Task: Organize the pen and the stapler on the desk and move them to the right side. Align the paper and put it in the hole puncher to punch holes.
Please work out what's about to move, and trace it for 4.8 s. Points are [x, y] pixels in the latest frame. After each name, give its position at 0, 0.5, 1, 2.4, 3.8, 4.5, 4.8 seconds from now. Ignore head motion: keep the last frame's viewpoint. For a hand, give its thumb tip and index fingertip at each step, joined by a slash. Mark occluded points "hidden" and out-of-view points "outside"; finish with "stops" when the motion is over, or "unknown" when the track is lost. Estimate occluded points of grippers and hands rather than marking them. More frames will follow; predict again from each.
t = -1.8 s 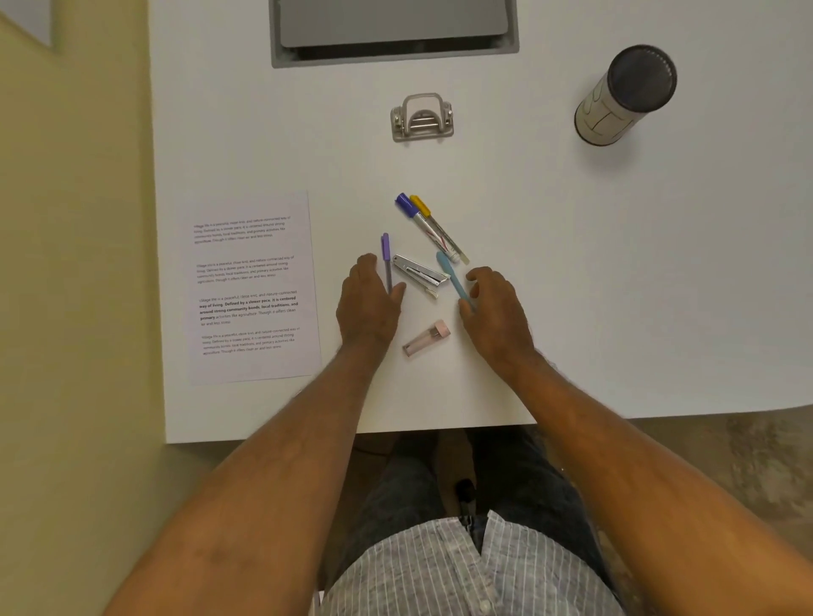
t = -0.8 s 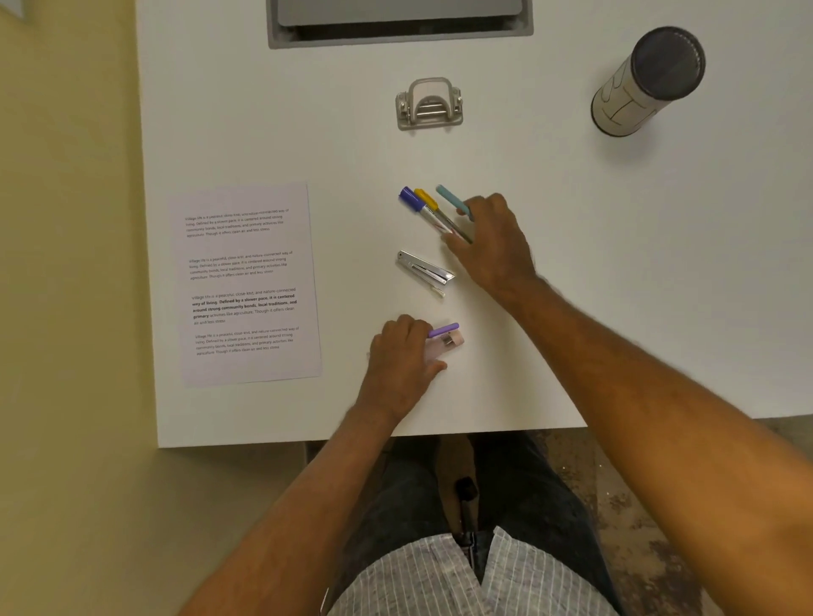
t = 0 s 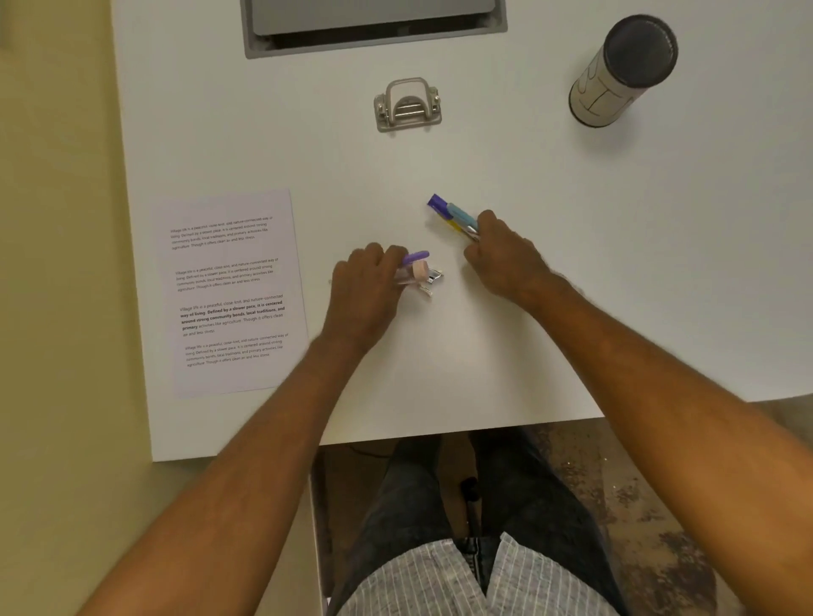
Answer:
purple pen: [410, 259] [453, 239] hidden [632, 175] hidden hidden hidden
light blue pen: [466, 220] [552, 229] [681, 177] [678, 185] hidden hidden hidden
blue-capped and yellow-capped pens: [455, 220] [539, 220] [664, 169] [663, 172] hidden hidden hidden
small silver stapler: [426, 277] [457, 255] [619, 186] hidden hidden hidden hidden
clear case with pink cap: [412, 272] [445, 249] [605, 186] [648, 172] hidden hidden hidden
left hand: [401, 276]/[396, 258] [446, 260]/[432, 260] [623, 203]/[614, 209] [653, 189]/[626, 178] [255, 296]/[237, 277] [262, 312]/[222, 289] [262, 312]/[223, 289]
right hand: [477, 245]/[483, 238] [542, 258]/[541, 253] [662, 191]/[659, 193] [656, 199]/[675, 184] [325, 255]/[322, 222] [254, 215]/[276, 184] [235, 201]/[263, 194]

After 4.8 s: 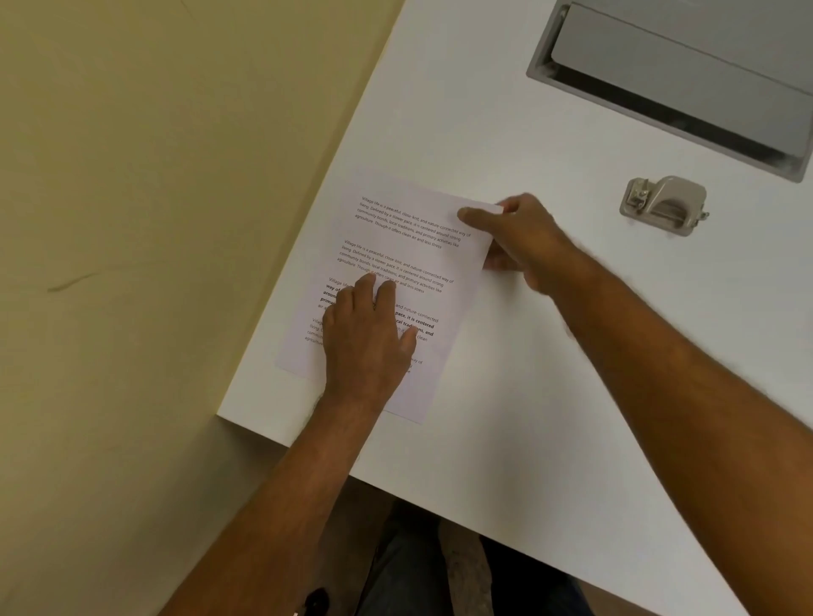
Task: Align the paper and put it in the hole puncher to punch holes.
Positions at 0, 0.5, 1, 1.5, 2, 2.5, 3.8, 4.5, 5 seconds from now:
printed paper sheets: [387, 290] [389, 291] [457, 292] [572, 327] [608, 331] [608, 312] [617, 293] [624, 285] [625, 284]
left hand: [411, 328]/[384, 283] [412, 329]/[384, 285] [399, 318]/[355, 278] [485, 327]/[470, 314] [524, 311]/[539, 305] [532, 253]/[529, 246] [696, 192]/[679, 190] [693, 193]/[672, 195] [686, 198]/[674, 195]
right hand: [461, 211]/[484, 216] [461, 274]/[453, 267] [524, 308]/[519, 298] [626, 390]/[626, 390] [649, 399]/[660, 385] [624, 373]/[639, 366] [641, 348]/[649, 344] [644, 338]/[653, 336] [644, 338]/[653, 334]

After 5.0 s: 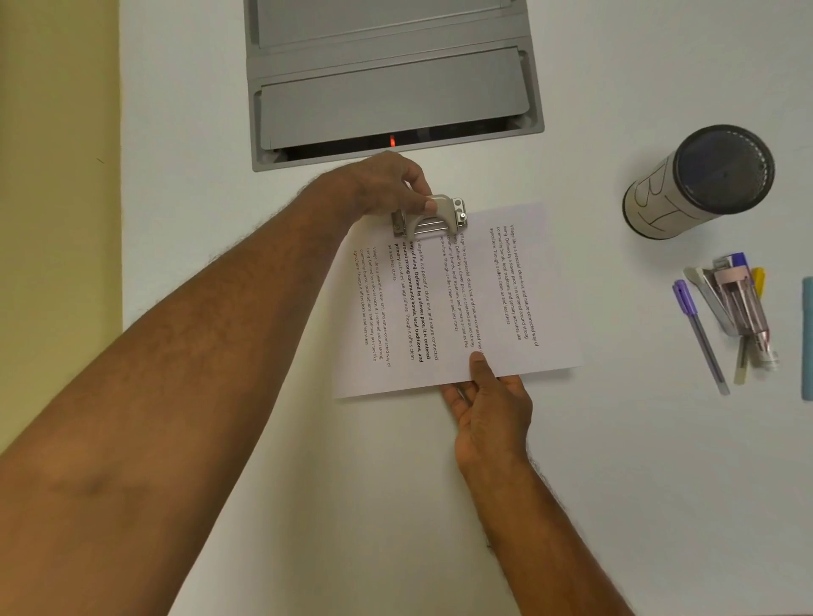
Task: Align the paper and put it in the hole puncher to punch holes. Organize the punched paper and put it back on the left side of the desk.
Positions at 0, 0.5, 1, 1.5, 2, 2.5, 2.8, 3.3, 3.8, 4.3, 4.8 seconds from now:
printed paper sheets: [450, 300] [449, 299] [449, 299] [450, 299] [447, 331] [455, 351] [444, 376] [428, 387] [428, 358] [444, 431] [440, 375]
left hand: [437, 209]/[428, 210] [433, 208]/[417, 207] [435, 206]/[418, 206] [430, 202]/[420, 199] [430, 203]/[419, 196] [321, 307]/[283, 293] [333, 386]/[343, 370] [319, 394]/[328, 377] [290, 383]/[301, 362] [308, 420]/[322, 389] [308, 406]/[313, 392]
right hand: [472, 356]/[482, 345] [471, 356]/[482, 347] [472, 357]/[480, 347] [471, 357]/[480, 344] [468, 392]/[475, 378] [482, 421]/[492, 399] [477, 443]/[489, 416] [567, 392]/[569, 373] [575, 369]/[571, 356] [570, 396]/[555, 372] [582, 378]/[580, 360]

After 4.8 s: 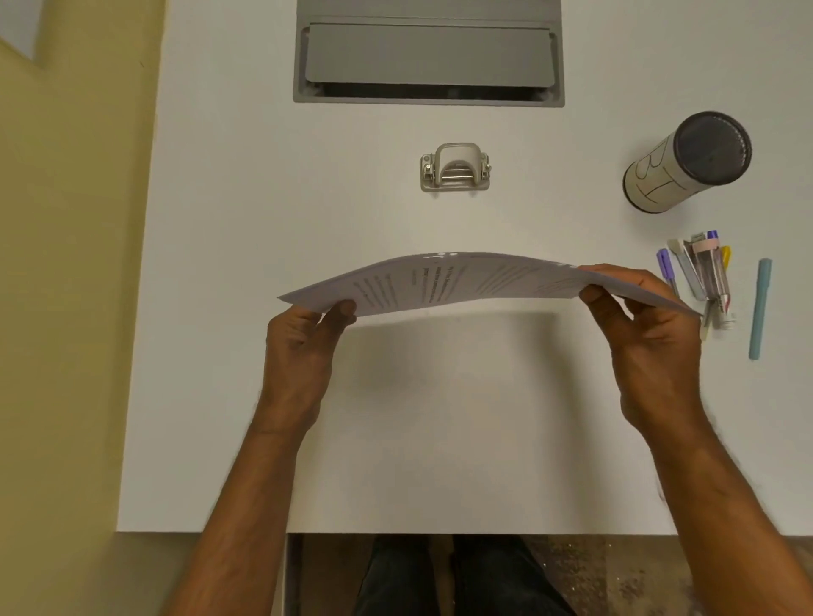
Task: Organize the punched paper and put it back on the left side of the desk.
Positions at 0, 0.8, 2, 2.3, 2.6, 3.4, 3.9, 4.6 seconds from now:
printed paper sheets: [470, 279] [478, 272] [469, 259] [473, 261] [471, 277] [485, 233] [524, 218] [489, 246]
left hand: [346, 300]/[354, 284] [360, 285]/[367, 266] [346, 269]/[359, 259] [345, 275]/[357, 262] [355, 293]/[363, 277] [397, 330]/[401, 309] [363, 284]/[359, 260] [414, 247]/[419, 218]
right hand: [588, 295]/[591, 274] [575, 288]/[585, 266] [576, 276]/[585, 251] [583, 288]/[597, 262] [575, 300]/[583, 271] [557, 306]/[559, 284] [576, 274]/[582, 240] [555, 268]/[573, 225]

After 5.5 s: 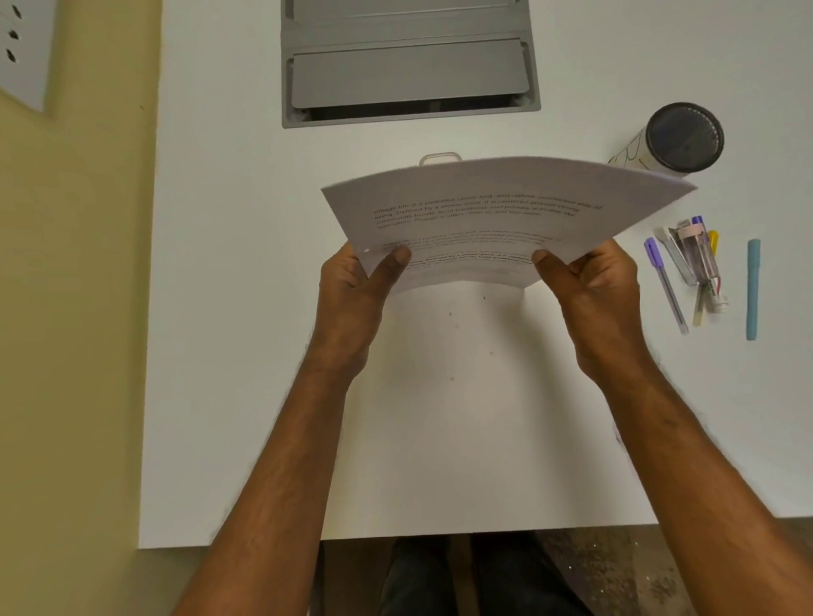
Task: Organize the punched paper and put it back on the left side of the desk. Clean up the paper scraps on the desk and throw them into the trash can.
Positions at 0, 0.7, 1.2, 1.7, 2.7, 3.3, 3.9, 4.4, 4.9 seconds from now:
printed paper sheets: [470, 231] [481, 225] [480, 258] [430, 316] [244, 354] [243, 353] [239, 347] stops
left hand: [405, 246]/[404, 216] [404, 235]/[412, 211] [393, 263]/[409, 258] [348, 330]/[368, 334] [155, 365]/[169, 369] [220, 395]/[184, 367] [220, 393]/[181, 367] [219, 393]/[174, 366] [410, 370]/[377, 326]
right hand: [537, 250]/[553, 211] [552, 240]/[562, 209] [555, 266]/[555, 242] [488, 313]/[482, 299] [315, 359]/[308, 363] [309, 356]/[303, 355] [298, 381]/[305, 333] [302, 378]/[312, 327] [501, 355]/[531, 319]

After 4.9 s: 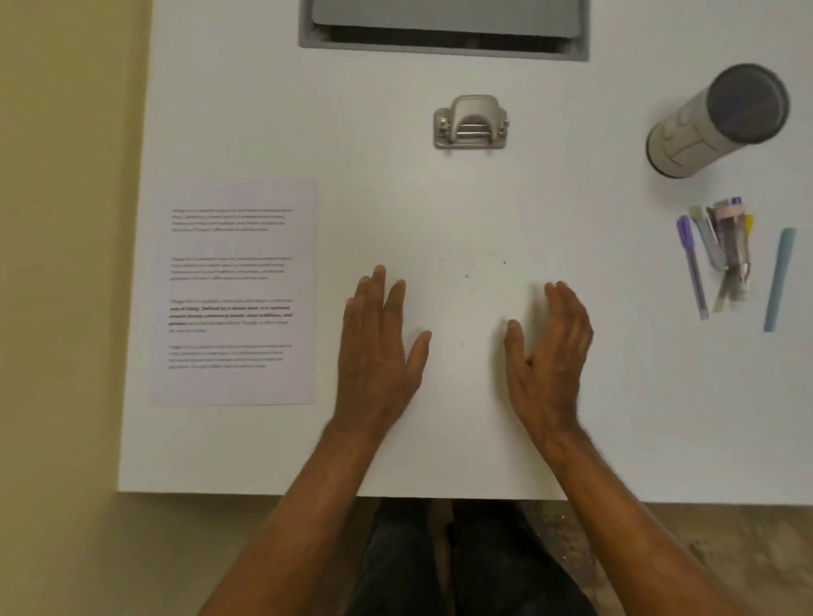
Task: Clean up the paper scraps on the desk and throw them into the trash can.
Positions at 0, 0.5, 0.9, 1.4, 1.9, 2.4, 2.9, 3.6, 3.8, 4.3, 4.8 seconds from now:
left hand: [422, 331]/[391, 280] [477, 277]/[461, 233] [431, 258]/[420, 220] [414, 287]/[406, 245] [412, 288]/[405, 246] [428, 287]/[410, 243] [432, 288]/[411, 241] [515, 271]/[505, 222] [460, 251]/[447, 208] [448, 275]/[422, 232] [415, 247]/[395, 215]
right hand: [518, 323]/[554, 289] [506, 292]/[544, 257] [499, 299]/[532, 258] [446, 291]/[514, 232] [472, 262]/[462, 223] [574, 318]/[594, 287] [500, 235]/[518, 202] [545, 318]/[586, 290] [499, 272]/[533, 240] [548, 350]/[580, 317] [439, 304]/[516, 261]

